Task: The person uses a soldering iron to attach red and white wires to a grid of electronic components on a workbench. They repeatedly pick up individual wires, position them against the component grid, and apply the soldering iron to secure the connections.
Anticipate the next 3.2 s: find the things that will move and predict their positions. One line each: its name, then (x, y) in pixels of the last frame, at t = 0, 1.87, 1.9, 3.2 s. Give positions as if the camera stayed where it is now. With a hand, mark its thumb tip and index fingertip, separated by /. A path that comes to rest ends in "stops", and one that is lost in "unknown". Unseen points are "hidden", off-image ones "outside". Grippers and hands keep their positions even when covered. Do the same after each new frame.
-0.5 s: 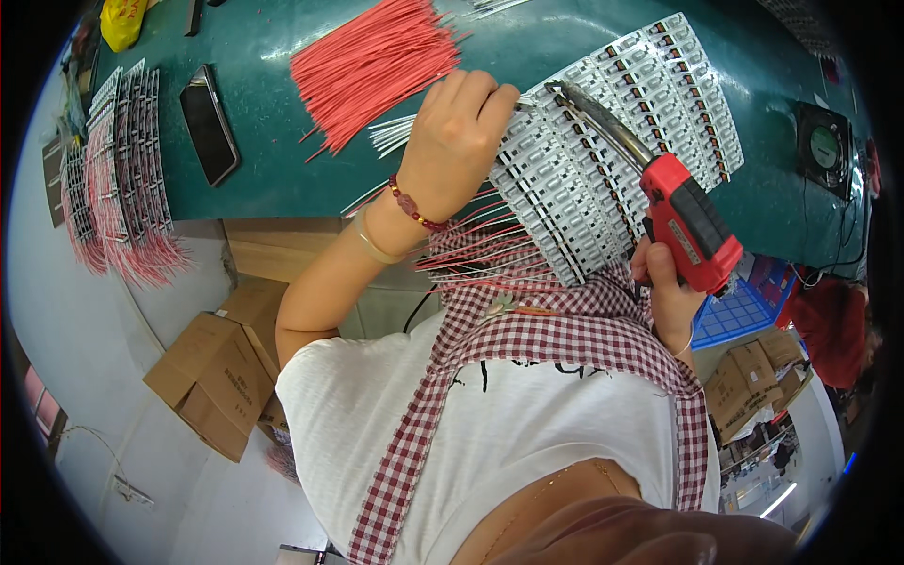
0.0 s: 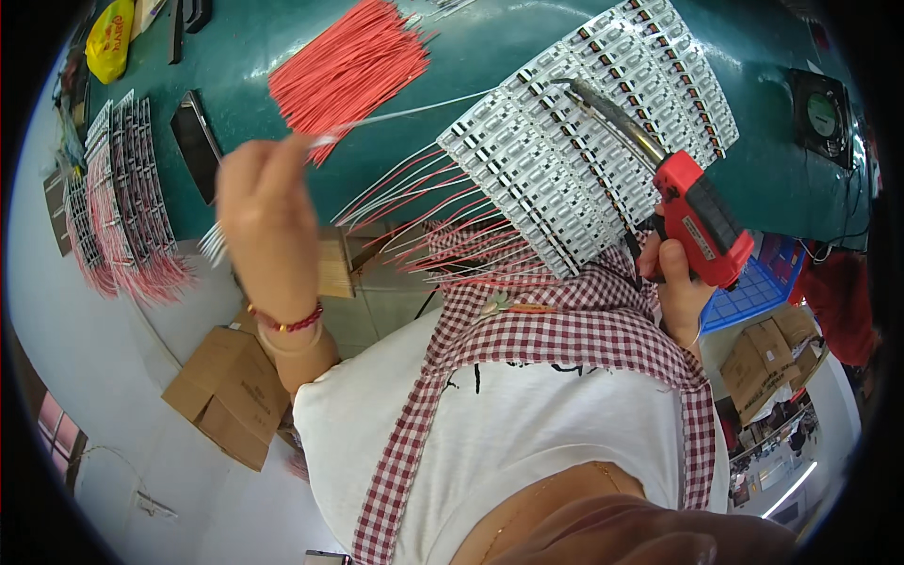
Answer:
red and black soldering gun: (688, 202) (663, 217) (661, 217) (659, 232)
bundle of white wires: (222, 236) (400, 175) (400, 175) (411, 186)
left hand: (299, 161)/(311, 135) (490, 142)/(514, 114) (490, 142)/(514, 115) (513, 154)/(524, 127)
right hand: (662, 241)/(658, 205) (638, 255)/(638, 232) (636, 255)/(637, 234) (631, 269)/(637, 237)

